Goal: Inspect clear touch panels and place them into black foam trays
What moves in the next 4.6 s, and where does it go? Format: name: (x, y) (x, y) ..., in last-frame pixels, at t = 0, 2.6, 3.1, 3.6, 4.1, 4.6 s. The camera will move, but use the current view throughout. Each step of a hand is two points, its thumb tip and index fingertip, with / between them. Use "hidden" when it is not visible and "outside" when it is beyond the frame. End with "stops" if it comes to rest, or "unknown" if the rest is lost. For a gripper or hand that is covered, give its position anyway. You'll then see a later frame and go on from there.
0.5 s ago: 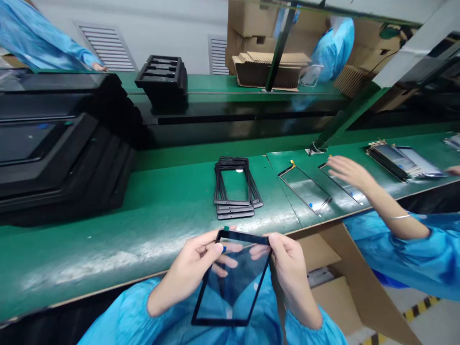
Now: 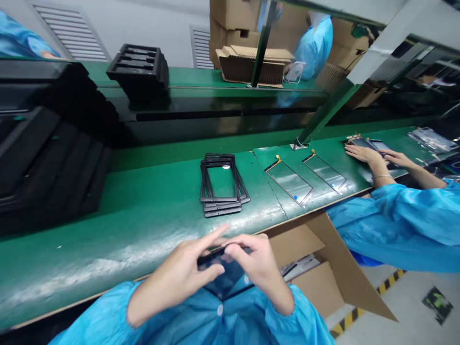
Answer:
clear touch panel with black border: (226, 272) outside outside outside stops
clear touch panel with black border: (289, 182) (289, 182) (289, 182) (289, 182) (282, 204) (298, 216)
left hand: (220, 260)/(227, 224) outside unknown

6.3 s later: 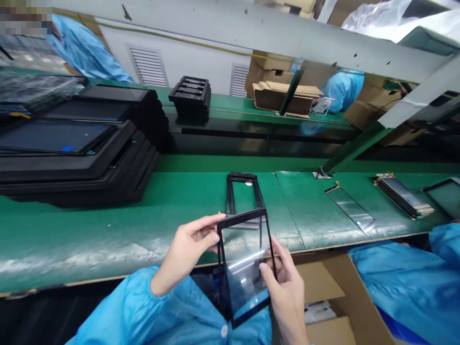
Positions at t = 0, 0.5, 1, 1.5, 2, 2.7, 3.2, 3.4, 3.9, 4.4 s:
clear touch panel with black border: (247, 265) (244, 260) (241, 262) (244, 276) (241, 272) (242, 260) (237, 272) (237, 273) (236, 273) (242, 275)
black plastic bezel frame: (243, 267) (244, 264) (241, 266) (239, 282) (239, 276) (238, 266) (235, 277) (234, 279) (231, 278) (235, 279)
left hand: (223, 234)/(224, 216) (223, 232)/(224, 214) (225, 236)/(226, 222) (225, 248)/(226, 233) (237, 254)/(245, 234) (218, 235)/(218, 230) (234, 246)/(243, 248) (235, 251)/(248, 246) (231, 243)/(235, 235) (231, 246)/(234, 235)

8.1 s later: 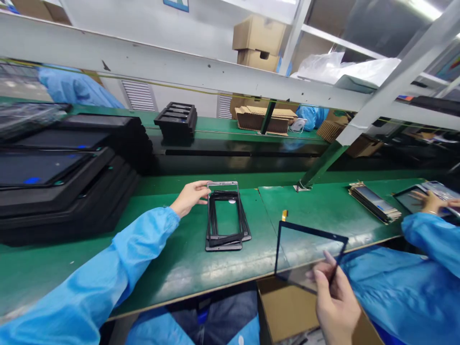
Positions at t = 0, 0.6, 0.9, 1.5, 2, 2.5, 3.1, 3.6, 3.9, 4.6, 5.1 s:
clear touch panel with black border: (309, 259) (229, 291) (227, 291) (224, 285) (225, 284) (218, 305) (217, 305) (217, 288) (216, 292) (207, 312) (209, 305)
black plastic bezel frame: (224, 211) (217, 259) (219, 277) (227, 289) (230, 286) (220, 309) (220, 309) (218, 291) (217, 295) (210, 316) (210, 308)
left hand: (214, 189)/(213, 184) (197, 245)/(200, 225) (197, 252)/(202, 233) (202, 256)/(206, 233) (204, 253)/(207, 231) (203, 273)/(209, 252) (217, 288)/(230, 255) (193, 260)/(197, 248) (192, 263)/(194, 253) (211, 278)/(219, 280) (212, 269)/(224, 261)
right hand: (316, 270)/(325, 254) (244, 278)/(254, 254) (244, 279)/(254, 255) (242, 282)/(255, 257) (241, 283)/(253, 258) (252, 256)/(247, 251) (229, 270)/(229, 254) (264, 259)/(256, 268) (261, 260)/(255, 277) (246, 276)/(243, 278) (242, 264)/(233, 260)

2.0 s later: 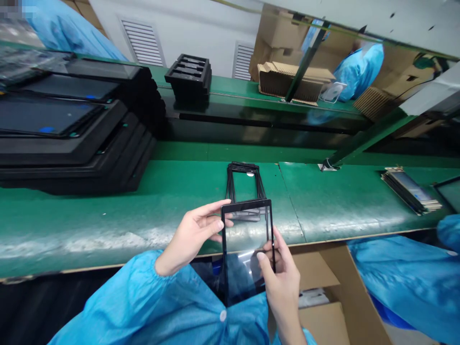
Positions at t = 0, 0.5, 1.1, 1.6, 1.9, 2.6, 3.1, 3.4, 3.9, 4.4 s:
clear touch panel with black border: (248, 251) (240, 270) (239, 270) (236, 254) (235, 258) (229, 274) (229, 266) (231, 273) (235, 270) (231, 251)
black plastic bezel frame: (248, 251) (240, 270) (239, 270) (236, 254) (235, 258) (229, 274) (229, 266) (231, 273) (235, 270) (231, 251)
left hand: (228, 221)/(229, 200) (228, 240)/(231, 220) (240, 254)/(254, 226) (216, 226)/(217, 215) (214, 228)/(214, 219) (233, 244)/(241, 247) (234, 236)/(244, 230) (232, 238)/(239, 235) (231, 245)/(238, 226) (213, 228)/(214, 217)
right hand: (261, 251)/(272, 230) (277, 230)/(272, 224) (254, 240)/(252, 224) (288, 233)/(276, 240) (285, 234)/(275, 248) (270, 248)/(264, 247) (265, 236)/(254, 230) (274, 233)/(259, 237) (270, 236)/(256, 242) (278, 233)/(270, 223)

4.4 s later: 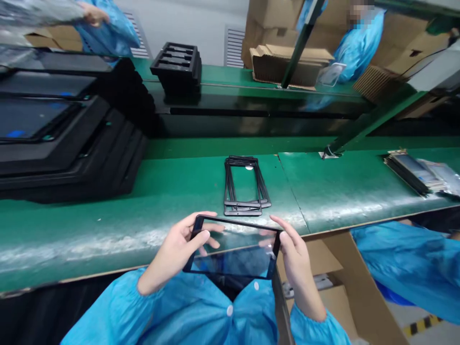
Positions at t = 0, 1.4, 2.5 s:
clear touch panel with black border: (233, 247) outside outside
black plastic bezel frame: (233, 247) outside outside
left hand: (212, 228)/(213, 215) outside outside
right hand: (280, 228)/(272, 217) (182, 233)/(175, 214) (144, 191)/(151, 178)

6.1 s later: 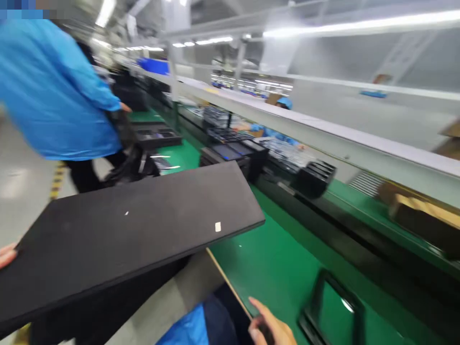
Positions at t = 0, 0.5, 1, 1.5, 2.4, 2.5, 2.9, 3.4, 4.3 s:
black plastic bezel frame: (332, 311) (332, 311) (332, 311) (331, 308) outside outside outside outside outside

